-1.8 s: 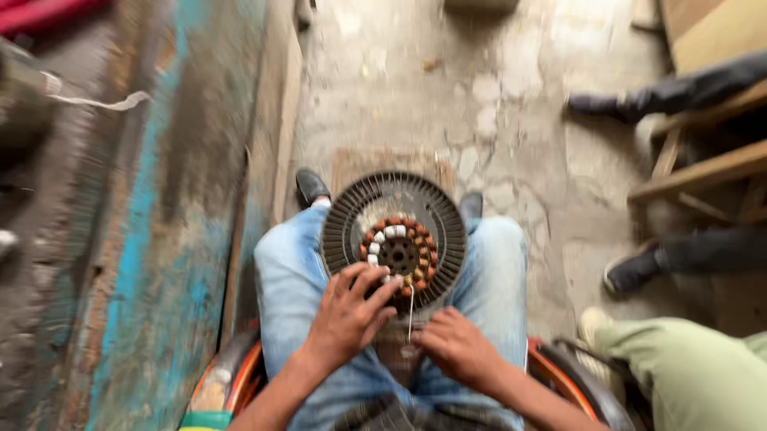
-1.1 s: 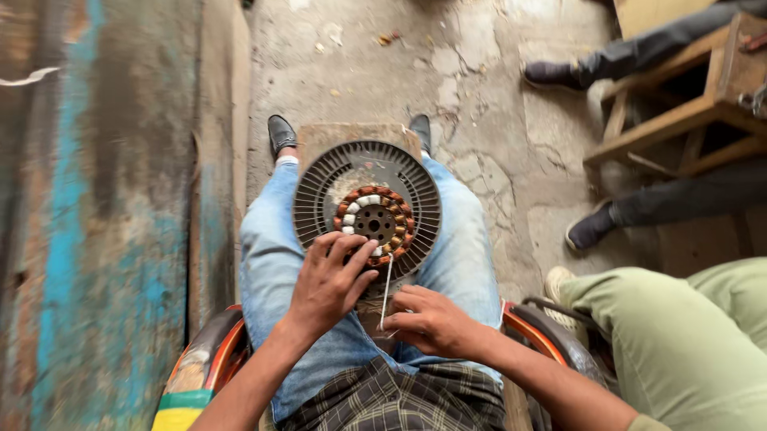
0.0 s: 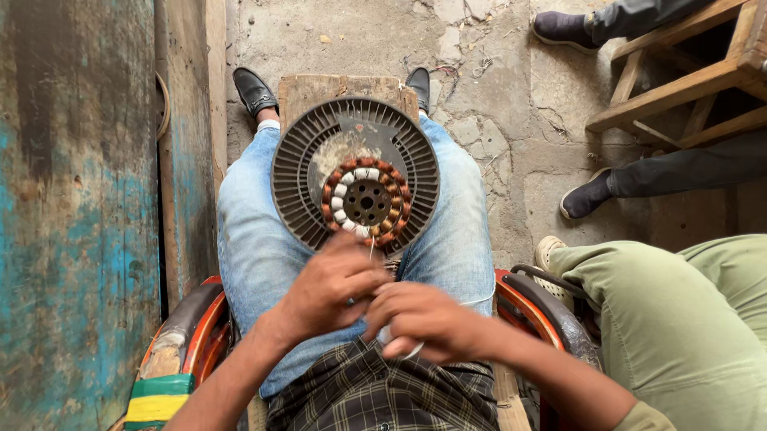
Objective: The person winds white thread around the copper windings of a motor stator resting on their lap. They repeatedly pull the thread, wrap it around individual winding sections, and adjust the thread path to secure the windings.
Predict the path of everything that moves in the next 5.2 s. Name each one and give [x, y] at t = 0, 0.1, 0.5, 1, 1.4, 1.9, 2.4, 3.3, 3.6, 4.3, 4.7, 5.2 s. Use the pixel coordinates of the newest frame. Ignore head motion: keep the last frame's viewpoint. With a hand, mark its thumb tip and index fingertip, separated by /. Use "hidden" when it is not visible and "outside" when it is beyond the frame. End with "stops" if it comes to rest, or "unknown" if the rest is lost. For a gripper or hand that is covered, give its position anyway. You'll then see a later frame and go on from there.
white thread: [374, 266] [400, 288] [334, 232] [343, 243] [313, 194] [297, 195] [292, 191] [303, 200] [281, 206] [307, 227] [295, 207] [314, 198]
left hand: [377, 285]/[382, 273] [373, 285]/[371, 282] [209, 188]/[225, 202] [383, 308]/[392, 285] [290, 222]/[244, 188] [254, 208]/[245, 197] [251, 211]/[229, 197] [256, 207]/[267, 205] [378, 285]/[374, 248] [319, 251]/[334, 249] [370, 296]/[364, 262] [342, 260]/[319, 231]
right hand: [390, 346]/[397, 339] [433, 293]/[433, 296] [460, 251]/[455, 258] [409, 305]/[409, 295] [435, 253]/[436, 252] [455, 215]/[457, 212] [438, 218]/[446, 218] [449, 217]/[449, 214] [401, 288]/[401, 279] [436, 254]/[433, 250] [404, 295]/[407, 284] [412, 280]/[415, 270]

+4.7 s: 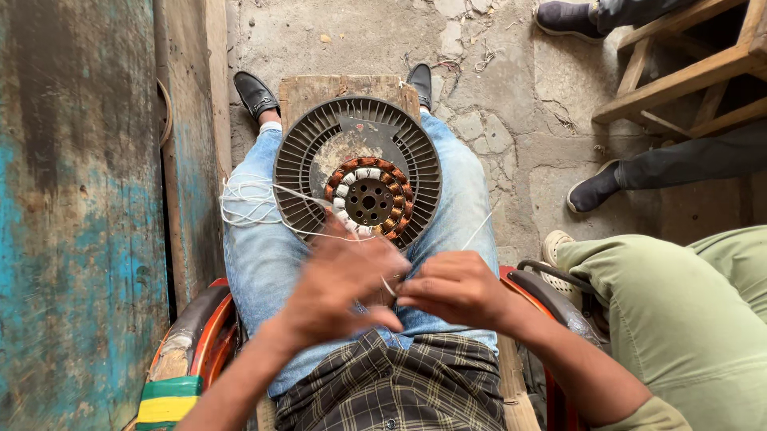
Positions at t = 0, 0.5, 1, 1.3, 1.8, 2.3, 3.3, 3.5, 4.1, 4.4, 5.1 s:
white thread: [300, 210] [318, 200] [307, 225] [341, 244] [299, 231] [305, 234] [317, 247] [318, 235] [319, 234] [313, 234] [291, 229]
left hand: [376, 296]/[369, 263] [347, 261]/[324, 233] [245, 214]/[252, 210] [315, 248]/[322, 240] [397, 325]/[403, 322] [388, 351]/[390, 351] [388, 286]/[397, 276] [383, 281]/[387, 271] [377, 266]/[378, 266] [376, 263]/[369, 264] [377, 259]/[367, 253]
right hand: [410, 295]/[413, 283] [417, 280]/[420, 270] [453, 227]/[453, 217] [486, 185]/[485, 173] [408, 279]/[394, 274] [479, 217]/[467, 185] [444, 267]/[424, 266] [436, 259]/[440, 225] [427, 263]/[423, 248] [427, 272]/[425, 263] [416, 221]/[418, 221]

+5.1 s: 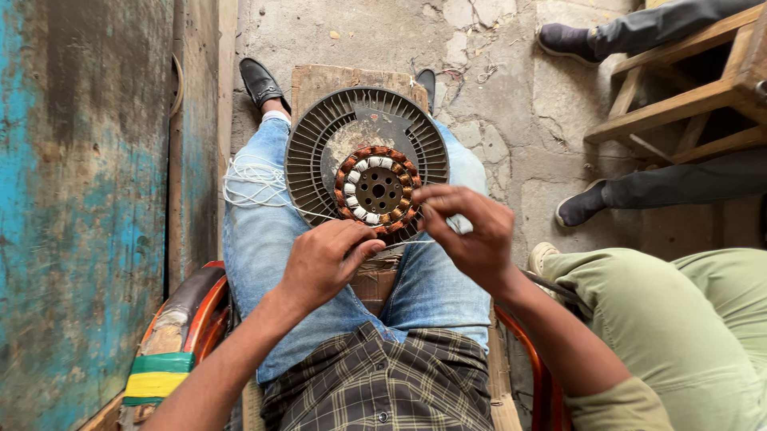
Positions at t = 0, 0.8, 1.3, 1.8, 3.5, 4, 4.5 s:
white thread: [300, 211] [290, 207] [292, 207] [347, 227] [394, 230] [408, 219] [486, 196]
left hand: [382, 247]/[372, 241] [380, 250]/[368, 246] [387, 245]/[389, 233] [398, 300]/[409, 288] [338, 226]/[334, 243] [352, 233]/[339, 248] [352, 232]/[342, 246]
right hand: [424, 211]/[426, 212] [408, 172]/[413, 177] [387, 187]/[389, 175] [358, 343]/[337, 338] [444, 269]/[441, 262] [532, 194]/[547, 158] [678, 147]/[715, 120]

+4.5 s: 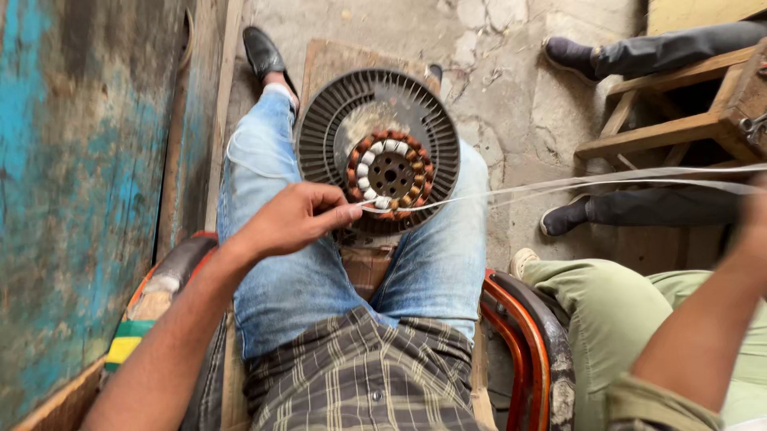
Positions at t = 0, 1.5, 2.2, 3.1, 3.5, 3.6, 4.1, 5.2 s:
white thread: [491, 193] [475, 194] [424, 211] [394, 186] [385, 186] [384, 185] [383, 185] [464, 293]
left hand: [358, 212]/[343, 226] [345, 205]/[342, 218] [365, 219]/[379, 220] [373, 222]/[372, 191] [377, 225]/[372, 198] [379, 227]/[376, 200] [382, 229]/[386, 197] [378, 230]/[389, 199]
right hand: [674, 166]/[711, 145] [487, 217]/[503, 187] [455, 219]/[463, 209] [392, 221]/[394, 218] [390, 181]/[395, 180] [392, 180]/[396, 178] [395, 184]/[400, 182] [597, 421]/[519, 362]

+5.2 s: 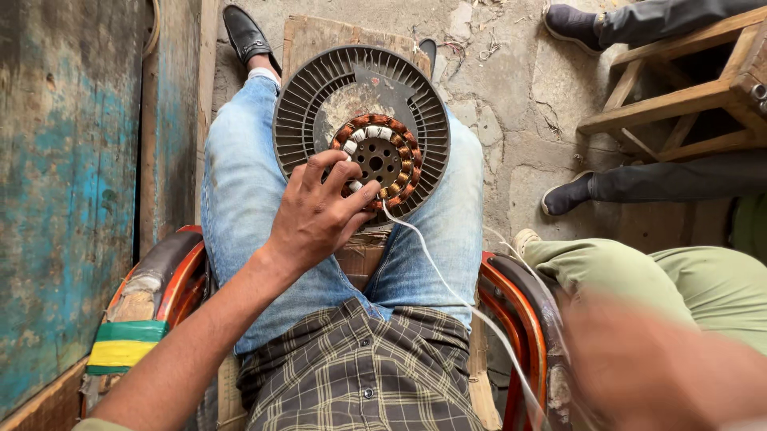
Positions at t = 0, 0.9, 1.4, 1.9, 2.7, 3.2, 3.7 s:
white thread: [449, 287] [373, 214] [373, 220] [377, 213] [331, 156] [375, 215] [328, 181]
left hand: [366, 219]/[376, 186] [361, 211]/[370, 182] [360, 213]/[369, 187] [324, 200]/[325, 204] [230, 133]/[251, 133] [347, 212]/[358, 204] [387, 259]/[398, 230]
right hand: [590, 423]/[507, 360] [385, 256]/[384, 277] [366, 277]/[372, 290] [432, 238]/[423, 242] [437, 220]/[439, 215] [416, 244]/[419, 236] [403, 257]/[403, 249]

